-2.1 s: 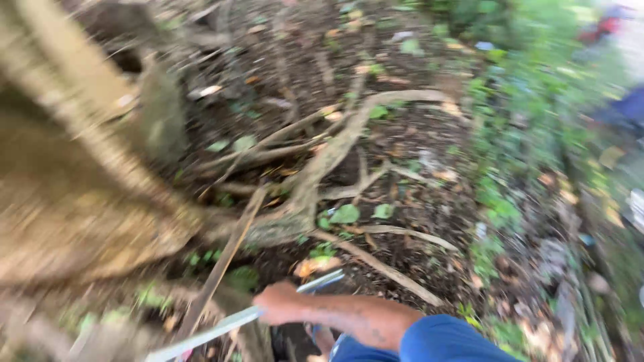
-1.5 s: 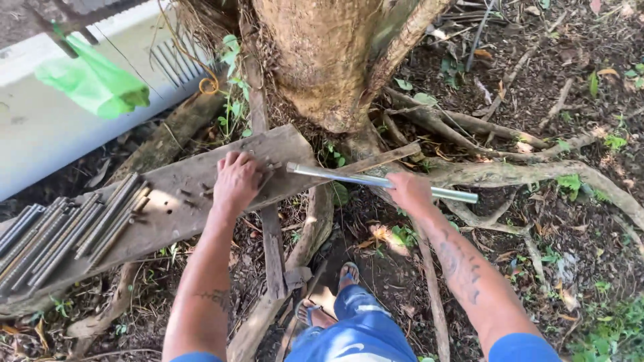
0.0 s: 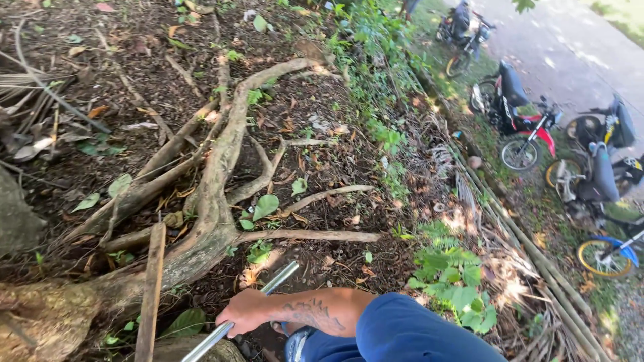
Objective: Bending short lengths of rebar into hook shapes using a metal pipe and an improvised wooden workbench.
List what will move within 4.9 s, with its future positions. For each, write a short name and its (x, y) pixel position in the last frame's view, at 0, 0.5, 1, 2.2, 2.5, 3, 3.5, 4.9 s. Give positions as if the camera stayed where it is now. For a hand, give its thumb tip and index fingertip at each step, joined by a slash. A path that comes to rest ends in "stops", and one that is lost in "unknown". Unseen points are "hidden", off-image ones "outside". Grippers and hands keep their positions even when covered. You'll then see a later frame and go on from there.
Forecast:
shiny metal pipe: (223, 329) (231, 333) (214, 357) (140, 330) (127, 340) (118, 324) (101, 337) (116, 353)
right hand: (231, 338)/(219, 329) (228, 348)/(216, 338) (233, 355)/(228, 345) (146, 333)/(138, 331) (136, 339)/(123, 336) (123, 324)/(116, 322) (106, 335)/(93, 337) (140, 321)/(139, 308)

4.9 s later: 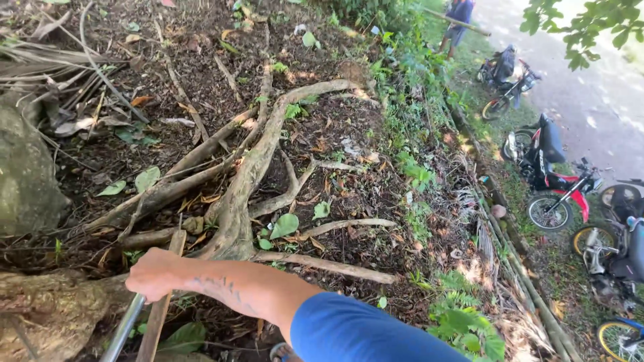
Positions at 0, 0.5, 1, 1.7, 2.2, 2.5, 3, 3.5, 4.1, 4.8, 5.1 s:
shiny metal pipe: (123, 330) (102, 351) outside (89, 356) outside outside outside outside outside outside outside
right hand: (151, 301)/(153, 287) (155, 281)/(154, 278) (156, 285)/(147, 284) (175, 265)/(177, 254) unknown

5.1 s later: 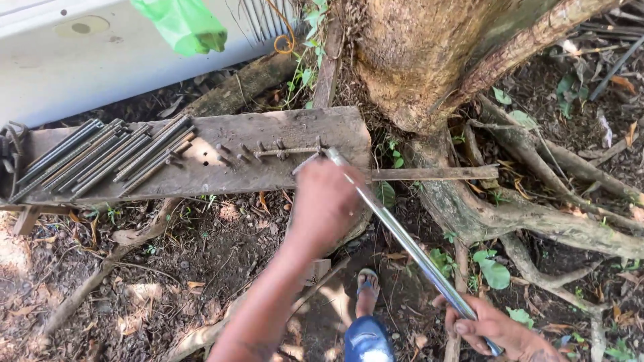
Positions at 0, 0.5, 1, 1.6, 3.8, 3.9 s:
shiny metal pipe: (408, 243) (416, 234) (420, 223) (412, 228) (368, 281) (370, 288)
short rebar piece: (292, 152) (302, 153) (301, 153) (293, 170) stops
left hand: (356, 197)/(365, 188) (300, 153)/(300, 150) (299, 154)/(298, 152) (438, 222)/(436, 228) outside/(393, 358) outside
right hand: (460, 326)/(441, 301) (470, 312)/(457, 293) (480, 289)/(470, 278) (474, 305)/(468, 300) unknown

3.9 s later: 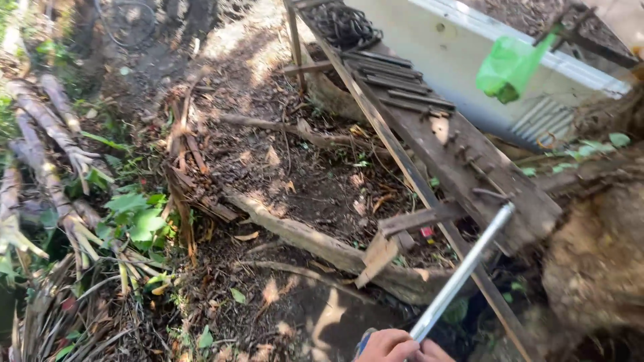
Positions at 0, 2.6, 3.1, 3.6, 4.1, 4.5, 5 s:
shiny metal pipe: (455, 284) (389, 186) (398, 195) (396, 186) (401, 195) (413, 163) (422, 159)
left hand: (406, 354)/(412, 344) (313, 117)/(314, 130) (318, 146)/(318, 154) (323, 157)/(325, 160) (329, 189)/(331, 189) (349, 123)/(349, 131) (361, 104)/(360, 104)

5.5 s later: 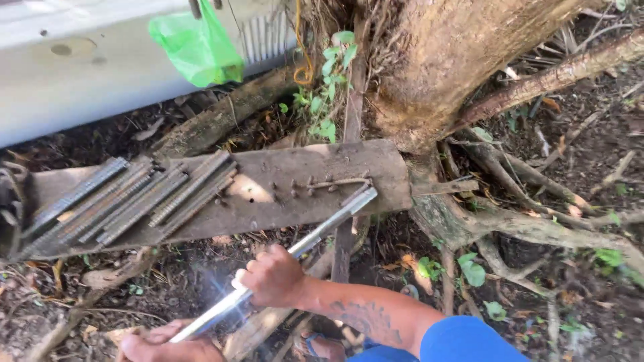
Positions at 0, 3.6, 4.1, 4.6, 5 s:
shiny metal pipe: (274, 266) hidden (414, 241) (437, 224) (444, 194)
right hand: (244, 280)/(251, 276) (340, 319)/(336, 305) (394, 270)/(392, 264) (440, 234)/(449, 232) (449, 199)/(456, 196)

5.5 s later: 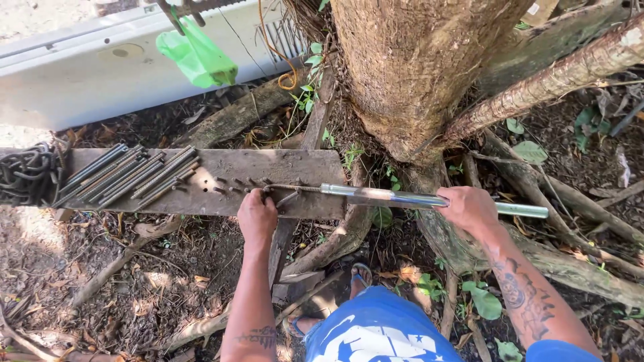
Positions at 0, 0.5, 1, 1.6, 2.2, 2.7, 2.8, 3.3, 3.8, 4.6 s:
shiny metal pipe: (433, 201) (436, 196) (423, 205) (414, 225) (414, 203) (412, 213) (411, 217) (364, 242) (359, 261) (358, 263)
short rebar piece: (290, 187) (290, 188) (286, 187) (288, 187) (280, 175) (288, 179) (289, 176) (288, 153) (289, 177) (289, 177)
left hand: (267, 196)/(262, 194) (267, 198)/(263, 199) (269, 197)/(264, 195) (274, 194)/(267, 189) (269, 187)/(261, 184) (276, 187)/(271, 187) (278, 185)/(272, 185) (285, 166)/(277, 171) (364, 297)/(366, 297) (367, 305)/(365, 306)
right hand: (437, 202)/(440, 200) (438, 199)/(443, 195) (425, 212)/(432, 210) (417, 233)/(425, 230) (469, 238)/(480, 241) (477, 252)/(483, 256) (472, 261)/(478, 266) (389, 315)/(397, 329) (372, 336)/(380, 349) (371, 354)/outside

